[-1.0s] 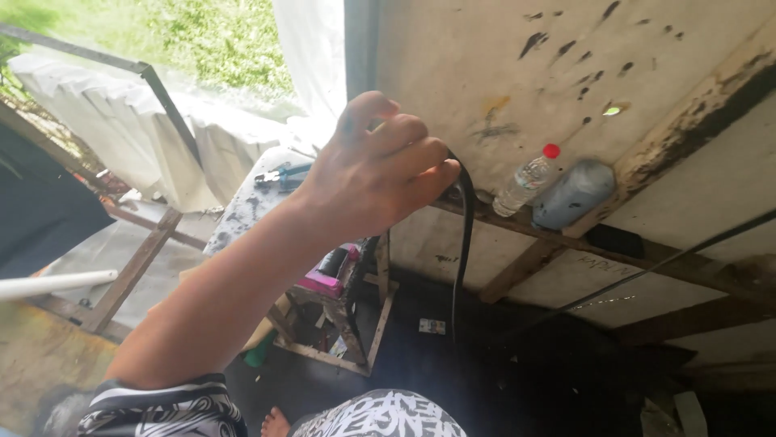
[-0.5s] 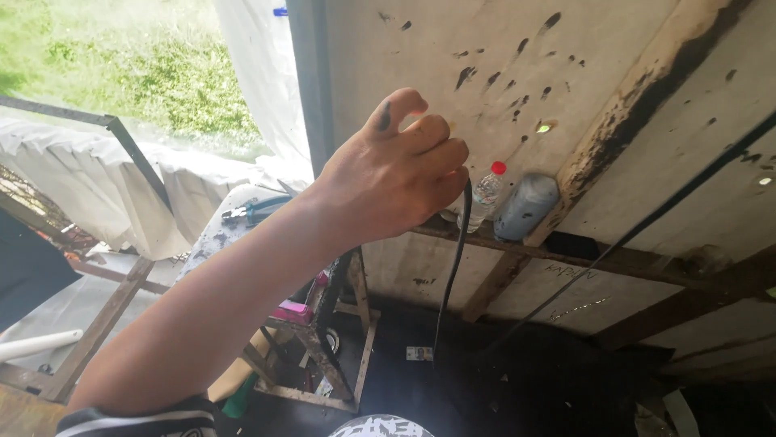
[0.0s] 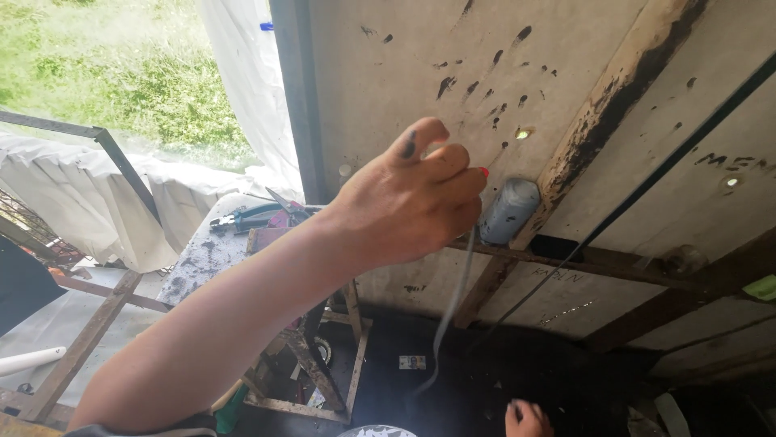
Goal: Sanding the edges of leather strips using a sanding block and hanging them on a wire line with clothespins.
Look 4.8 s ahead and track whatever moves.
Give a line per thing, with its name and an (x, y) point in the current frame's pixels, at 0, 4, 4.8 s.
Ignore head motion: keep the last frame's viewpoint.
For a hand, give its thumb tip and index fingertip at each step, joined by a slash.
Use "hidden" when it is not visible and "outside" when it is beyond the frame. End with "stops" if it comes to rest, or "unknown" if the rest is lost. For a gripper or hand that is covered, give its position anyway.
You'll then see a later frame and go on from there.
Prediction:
left hand: (474, 173)/(451, 209) outside unknown

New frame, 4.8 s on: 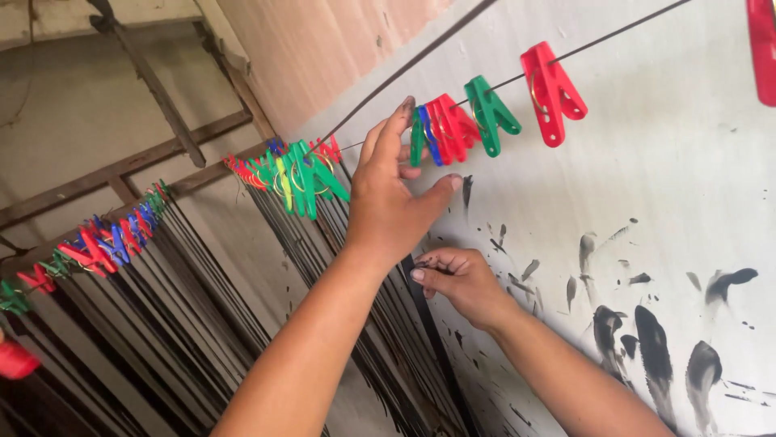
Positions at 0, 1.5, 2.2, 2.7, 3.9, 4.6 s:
long black leather strip: (439, 352) (461, 337) (469, 321) (464, 323) (445, 310) (429, 287)
green plastic clothespin: (417, 137) (370, 130) (368, 140) (368, 139) (353, 139) (343, 144)
left hand: (452, 183)/(405, 103) (372, 132)/(368, 113) (366, 130)/(370, 117) (366, 129)/(374, 114) (353, 137)/(345, 120) (440, 342)/(434, 332)
right hand: (415, 272)/(413, 271) (409, 220)/(402, 216) (407, 196)/(399, 195) (402, 188)/(393, 187) (352, 133)/(351, 126) (347, 133)/(351, 134)

